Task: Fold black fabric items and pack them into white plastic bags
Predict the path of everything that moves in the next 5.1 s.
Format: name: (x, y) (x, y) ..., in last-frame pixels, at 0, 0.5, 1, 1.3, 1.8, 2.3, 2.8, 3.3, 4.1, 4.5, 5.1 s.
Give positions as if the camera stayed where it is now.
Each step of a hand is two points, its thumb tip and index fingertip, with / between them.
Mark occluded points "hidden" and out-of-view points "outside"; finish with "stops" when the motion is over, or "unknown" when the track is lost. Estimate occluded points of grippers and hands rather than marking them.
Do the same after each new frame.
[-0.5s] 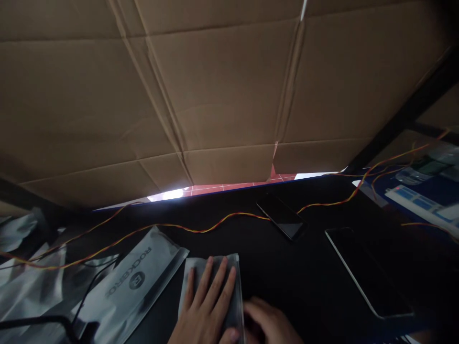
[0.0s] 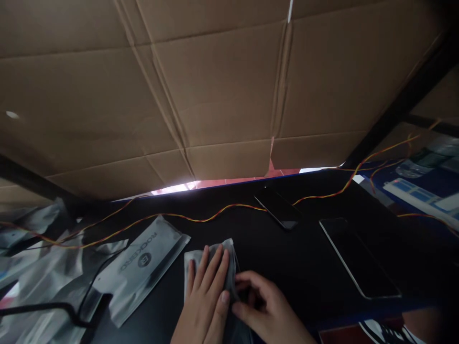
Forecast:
frosted white plastic bag: (214, 296) (225, 304) (223, 315) (224, 325) (217, 319) (216, 309) (217, 304) (216, 291) (145, 291) (156, 299) (120, 268)
white plastic bag with logo: (142, 266) (142, 266) (142, 266) (142, 266) (142, 266) (142, 266) (142, 266) (142, 261) (197, 254) (239, 249) (234, 259)
left hand: (218, 289)/(227, 256) (227, 286)/(237, 254) (232, 248)/(235, 255) (238, 250)/(241, 260) (239, 239)/(233, 231) (225, 233)/(222, 238) (233, 231)/(227, 221) (183, 277)/(185, 254) (177, 295)/(179, 266) (205, 308)/(217, 281) (137, 296)/(160, 273)
right hand: (231, 311)/(227, 286) (238, 266)/(241, 241) (237, 249)/(242, 260) (242, 255)/(248, 268) (243, 291)/(248, 306) (241, 309)/(232, 292) (236, 305)/(248, 319) (251, 305)/(249, 304) (189, 333)/(176, 287) (259, 278)/(259, 253) (261, 275)/(252, 257)

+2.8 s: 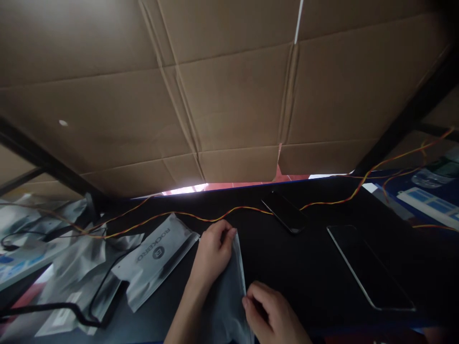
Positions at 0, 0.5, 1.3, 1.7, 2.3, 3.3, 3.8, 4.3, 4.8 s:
frosted white plastic bag: (225, 291) (225, 282) (167, 269) (176, 278) (139, 256) stops
white plastic bag with logo: (156, 258) (156, 253) (205, 252) (246, 249) (241, 259) (256, 282) (242, 278) stops
left hand: (240, 231)/(234, 222) (193, 270)/(195, 248) (189, 284)/(191, 257) (212, 301)/(225, 275) (150, 287)/(171, 267) (245, 268)/(253, 242) (240, 225)/(240, 233) (241, 265)/(242, 237) (253, 327)/(242, 266)
right hand: (241, 301)/(253, 316) (256, 305)/(254, 305) (196, 325)/(185, 279) (265, 278)/(265, 254) (267, 276)/(258, 258) (261, 241)/(263, 251) (261, 277)/(272, 299) (279, 291)/(265, 283) (252, 301)/(245, 263)

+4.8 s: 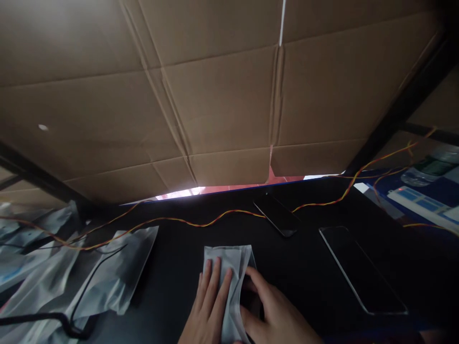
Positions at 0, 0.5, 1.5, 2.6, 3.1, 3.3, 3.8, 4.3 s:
white plastic bag with logo: (228, 290) (193, 289) (158, 273) stops
black fabric item: (249, 298) (256, 284) (261, 273) (255, 286) (229, 287) (241, 289) (240, 290) (236, 283)
left hand: (241, 340)/(230, 274) (203, 316)/(198, 272) (213, 305)/(219, 276) unknown
right hand: (240, 312)/(235, 270) (274, 280)/(270, 257) (245, 302)/(234, 282) (284, 279)/(279, 271) (254, 292)/(245, 281) (312, 279)/(302, 266) (269, 246)/(260, 247) (260, 306)/(244, 274)

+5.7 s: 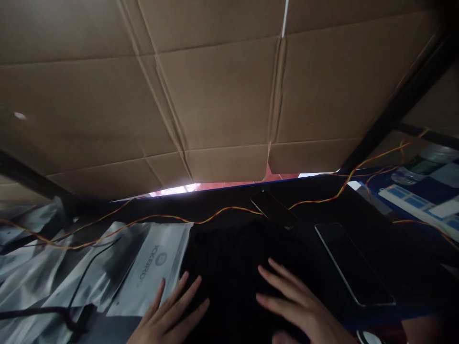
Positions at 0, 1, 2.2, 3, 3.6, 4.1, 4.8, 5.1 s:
black fabric item: (233, 282) (232, 277) (226, 282) (241, 283) (220, 290) (234, 285) stops
left hand: outside/(211, 299) (193, 244)/(204, 229) (171, 307)/(189, 279) (251, 308)/(263, 283) (178, 306)/(193, 280) (207, 319)/(216, 286) (266, 287)/(260, 247) (267, 293)/(258, 247)
right hand: (265, 328)/(251, 292) (267, 235)/(266, 227) (264, 294)/(263, 290) (300, 264)/(305, 265) (244, 292)/(231, 268) (258, 272)/(257, 248) (269, 269)/(272, 257) (268, 265)/(271, 265)

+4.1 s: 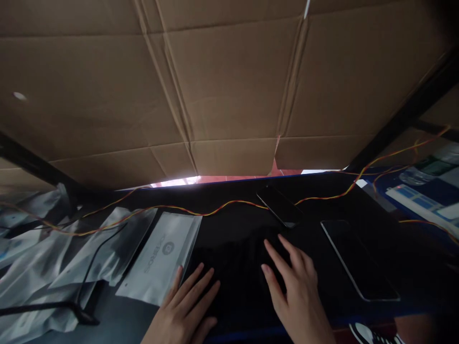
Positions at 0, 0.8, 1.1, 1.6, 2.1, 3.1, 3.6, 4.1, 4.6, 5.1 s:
white plastic bag with logo: (162, 256) (162, 256) (162, 256) (162, 256) (162, 256) (188, 265) (200, 270) (206, 271) (211, 272) (211, 271)
black fabric item: (240, 277) (238, 275) (239, 277) (246, 279) (236, 274) (240, 271) (239, 274) (248, 281) (265, 290) (244, 282)
left hand: (213, 309)/(223, 278) (272, 280)/(267, 241) (272, 286)/(265, 241) (228, 297)/(234, 260) (199, 306)/(210, 286) unknown
right hand: (265, 266)/(264, 242) (275, 263)/(278, 251) (274, 259)/(277, 259) (270, 271)/(265, 257) (229, 297)/(221, 276) (212, 285)/(204, 284) (220, 293)/(216, 299) (237, 342)/(234, 290) (282, 315)/(264, 286) (227, 306)/(211, 294)

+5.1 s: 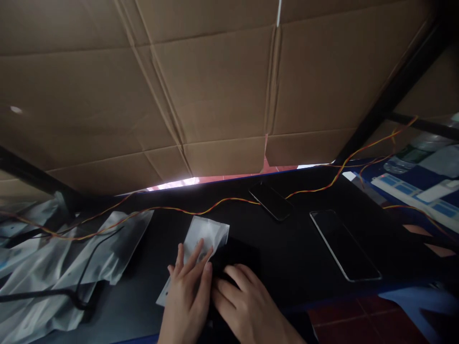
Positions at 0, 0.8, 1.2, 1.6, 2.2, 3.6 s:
white plastic bag with logo: (198, 258) (200, 259) (193, 262) (194, 264) (197, 261) (194, 269)
black fabric item: (235, 272) (234, 271) (231, 267) (231, 277) (224, 282) (220, 279)
left hand: (207, 266)/(215, 251) (207, 265)/(216, 253) (203, 274)/(212, 249) (207, 273)/(217, 249) (201, 279)/(209, 252) (198, 282)/(210, 252)
right hand: (220, 296)/(205, 285) (217, 295)/(206, 293) (207, 320)/(205, 289) (236, 262)/(239, 247) (227, 258)/(222, 254) (207, 308)/(197, 296)

